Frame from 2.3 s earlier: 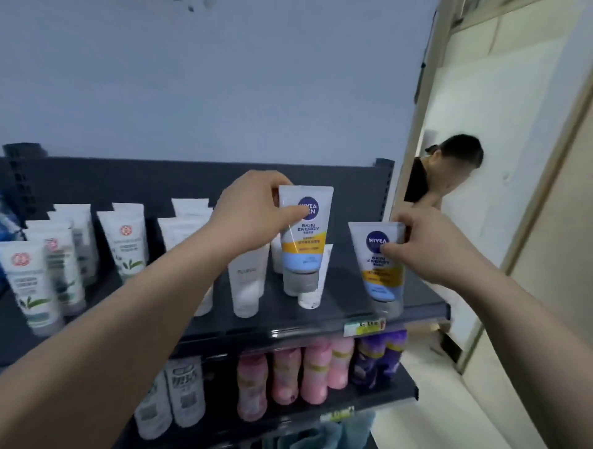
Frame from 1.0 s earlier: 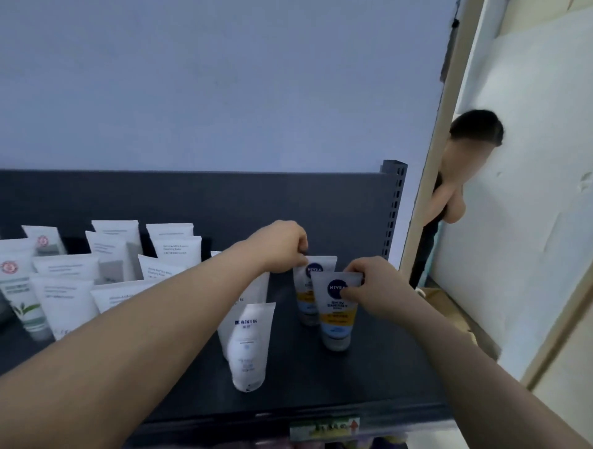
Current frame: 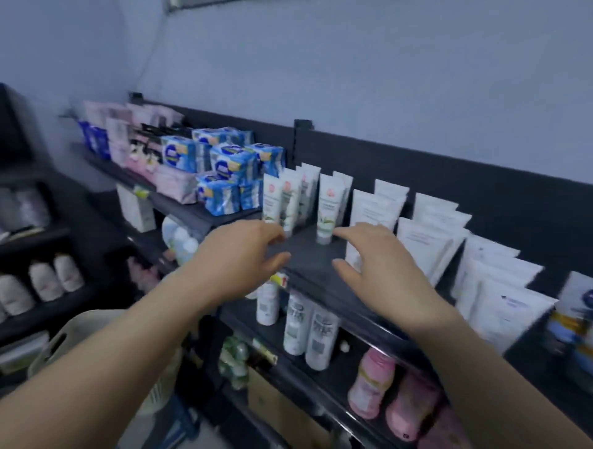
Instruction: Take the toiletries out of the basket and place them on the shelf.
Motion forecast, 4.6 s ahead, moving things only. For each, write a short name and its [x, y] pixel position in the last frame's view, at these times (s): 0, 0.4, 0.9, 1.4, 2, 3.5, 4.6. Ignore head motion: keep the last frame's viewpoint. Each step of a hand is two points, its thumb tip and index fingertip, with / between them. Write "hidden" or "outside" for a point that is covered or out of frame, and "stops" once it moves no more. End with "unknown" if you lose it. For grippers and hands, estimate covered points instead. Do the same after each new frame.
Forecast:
black and green tube with red band: [155, 373] [155, 373] [155, 373] [155, 373] [155, 373] [112, 294] [450, 344]
black and green tube with purple band: [162, 365] [162, 365] [162, 365] [162, 365] [161, 373] [145, 295] outside
left hand: [292, 253]/[286, 241] [42, 279]/[44, 276] [40, 317]/[44, 313] [102, 338]/[104, 335] [112, 354]/[115, 352] [126, 285]/[119, 285] [487, 288]/[470, 282]
right hand: [332, 253]/[328, 223] [104, 275]/[111, 262] [111, 315]/[115, 308] [147, 351]/[152, 351] [155, 362]/[163, 346] [144, 282]/[145, 272] outside

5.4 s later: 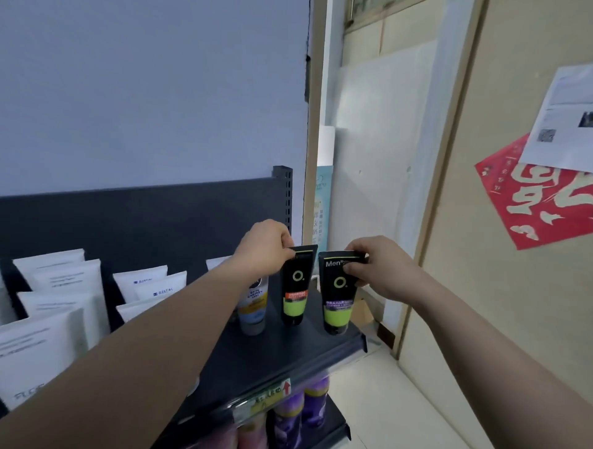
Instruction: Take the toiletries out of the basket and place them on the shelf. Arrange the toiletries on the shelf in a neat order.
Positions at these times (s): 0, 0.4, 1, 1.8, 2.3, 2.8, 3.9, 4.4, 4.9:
black and green tube with purple band: [339, 292] [319, 287] [308, 295] [308, 295] hidden hidden hidden hidden hidden
left hand: [293, 250]/[291, 250] [288, 251]/[282, 251] [270, 256]/[264, 259] outside outside outside outside outside outside
right hand: [347, 263]/[344, 265] [327, 264]/[327, 265] [321, 261]/[310, 245] outside outside outside outside outside outside

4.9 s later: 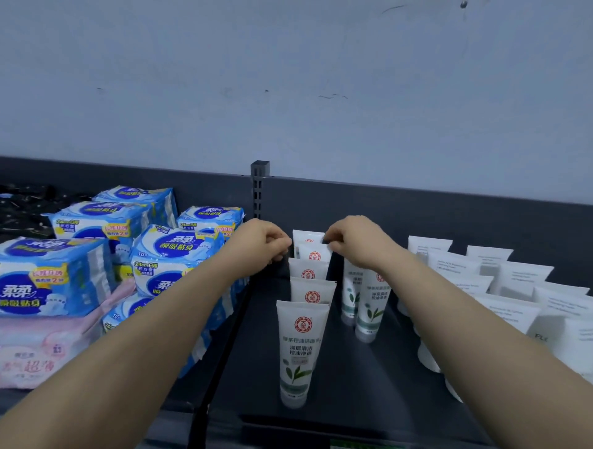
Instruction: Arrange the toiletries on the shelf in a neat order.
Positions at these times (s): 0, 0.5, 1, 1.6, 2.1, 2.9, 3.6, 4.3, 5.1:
white green-tea cleanser tube: [314, 268] [340, 251] [377, 288] [376, 327] [376, 329] [379, 349] [385, 361] stops
white green-tea cleanser tube: [307, 246] [307, 246] [310, 266] stops
white green-tea cleanser tube: [373, 303] [373, 303] [373, 303] [373, 303] [373, 303] [373, 303] [373, 303] [380, 330] [383, 327]
white green-tea cleanser tube: [353, 290] [353, 290] [353, 290] [353, 290] [353, 290] [353, 290] [353, 290] [353, 290] [368, 297]
left hand: [288, 238]/[289, 247] [296, 235]/[299, 218] [299, 245]/[304, 245] [288, 235]/[285, 232] [298, 285]/[300, 283] [302, 311]/[303, 310] [328, 256]/[320, 261] [331, 259]/[324, 257] [312, 247]/[316, 250]
right hand: [332, 242]/[325, 243] [361, 220]/[357, 226] [399, 248]/[397, 257] [394, 294]/[396, 303] [395, 295]/[401, 302] [397, 312]/[398, 318] [408, 259]/[392, 251] [398, 290]/[390, 292] [385, 264]/[378, 265]

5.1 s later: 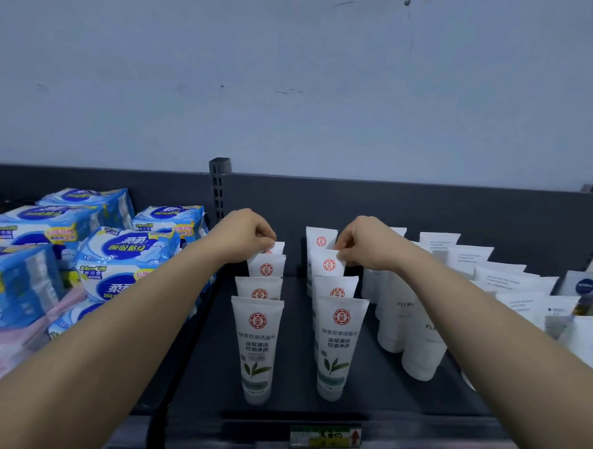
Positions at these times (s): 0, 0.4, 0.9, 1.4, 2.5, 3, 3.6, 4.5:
white green-tea cleanser tube: [321, 257] [321, 256] [322, 260] [328, 267] [339, 267] stops
white Floral cleanser tube: [429, 333] [429, 333] [429, 333] [429, 333] [429, 333] [429, 333] [433, 345] [421, 348]
white Floral cleanser tube: [513, 340] [513, 340] [513, 340] [513, 340] [513, 340] [513, 340] [531, 351] [528, 356]
left hand: [271, 241]/[275, 245] [273, 237]/[277, 239] [301, 240]/[302, 230] [315, 244]/[316, 246] [305, 270]/[304, 259] [454, 283]/[444, 257] [453, 314]/[444, 304] [447, 322]/[425, 292]
right hand: [342, 254]/[336, 256] [334, 239]/[339, 252] [338, 241]/[336, 244] [341, 249]/[340, 252] [421, 265]/[411, 259] [541, 300]/[514, 283] [538, 320]/[529, 314] [545, 327]/[532, 315]

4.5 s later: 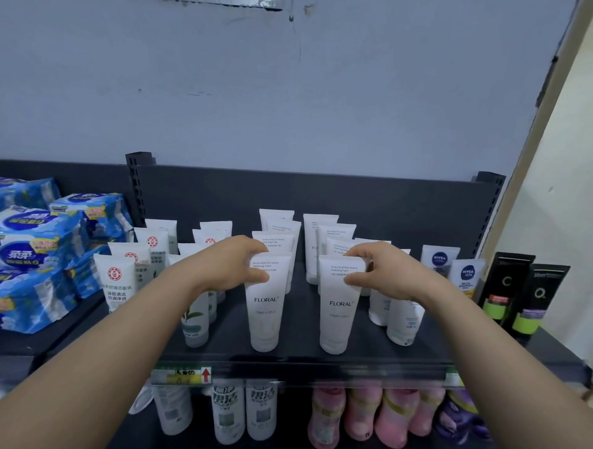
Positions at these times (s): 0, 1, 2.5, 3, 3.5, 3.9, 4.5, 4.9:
white Floral cleanser tube: [319, 243] [319, 243] [319, 243] [325, 242] [325, 241] [328, 236] stops
left hand: [272, 275]/[269, 256] [267, 242]/[270, 237] [274, 201]/[269, 208] [272, 220]/[271, 220] [269, 221]/[269, 223] [298, 189]/[298, 193] [359, 255]/[356, 241] [358, 257]/[354, 247]
right hand: [346, 278]/[342, 270] [349, 248]/[345, 250] [339, 209]/[334, 210] [341, 221]/[338, 223] [341, 222]/[336, 225] [380, 232]/[375, 225] [424, 294]/[420, 290] [418, 266]/[411, 261]

